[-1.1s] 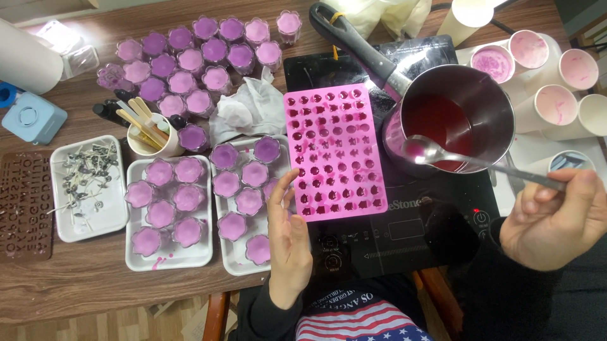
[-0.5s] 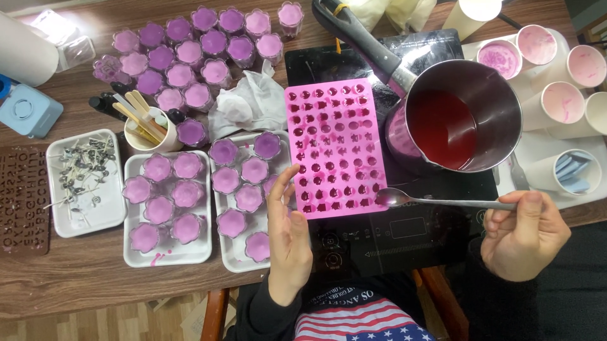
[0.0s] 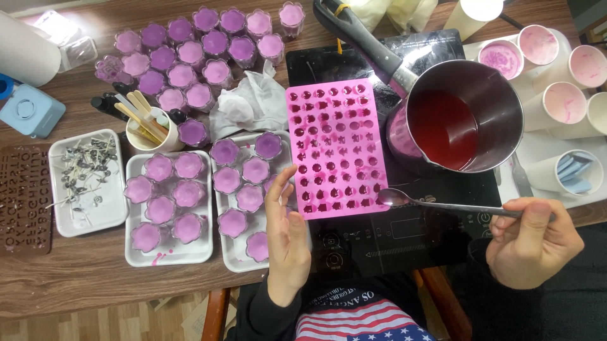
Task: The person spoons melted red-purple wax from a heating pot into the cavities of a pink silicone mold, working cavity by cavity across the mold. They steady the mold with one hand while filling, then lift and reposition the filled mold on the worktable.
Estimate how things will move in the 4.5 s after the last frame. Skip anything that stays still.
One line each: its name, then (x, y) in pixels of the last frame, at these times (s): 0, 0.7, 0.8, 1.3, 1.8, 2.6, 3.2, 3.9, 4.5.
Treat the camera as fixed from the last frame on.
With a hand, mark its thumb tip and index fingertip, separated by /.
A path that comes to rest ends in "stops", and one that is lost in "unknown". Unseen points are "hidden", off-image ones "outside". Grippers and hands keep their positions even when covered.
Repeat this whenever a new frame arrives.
long metal spoon: (460, 207) (508, 144) (503, 141) (482, 152) (473, 147) (467, 144) stops
pink silicone mold: (337, 148) (337, 150) (338, 151) (340, 152) (337, 152) (339, 151) (334, 162) (324, 171) (328, 167)
left hand: (295, 208)/(288, 168) (290, 210)/(283, 169) (290, 210)/(281, 170) (310, 214)/(283, 180) (311, 218)/(282, 184) (304, 219)/(288, 190) (298, 228)/(295, 205) (285, 231)/(284, 205) (292, 236)/(280, 205)
right hand: (542, 201)/(507, 214) (602, 180)/(569, 185) (590, 172)/(557, 180) (519, 167)/(519, 172) (519, 182)/(524, 184) (449, 200)/(452, 201) (395, 205)/(397, 197) (372, 177)/(364, 160) (343, 97)/(329, 90)

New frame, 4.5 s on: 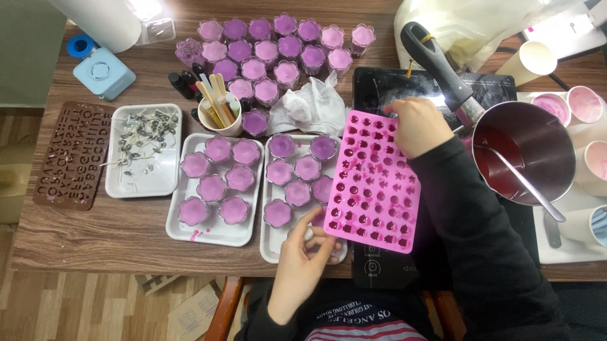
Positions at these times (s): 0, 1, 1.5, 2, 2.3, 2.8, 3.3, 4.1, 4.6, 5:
pink silicone mold: (377, 180) (368, 190) (361, 198) (359, 207) (361, 214) (359, 219) (362, 222) stops
left hand: (333, 239)/(324, 208) (335, 244)/(301, 206) (314, 241)/(285, 208) (304, 236)/(280, 207) (300, 235)/(277, 206) (295, 235)/(272, 206) (292, 234)/(266, 208) (289, 231)/(261, 207) (288, 233)/(263, 208) (286, 234)/(257, 209)
right hand: (401, 119)/(388, 111) (399, 127)/(394, 127) (407, 144)/(402, 144) (420, 166)/(422, 169) (429, 182)/(429, 185) (420, 200)/(428, 201) (426, 208)/(429, 203) (432, 216)/(431, 216) stops

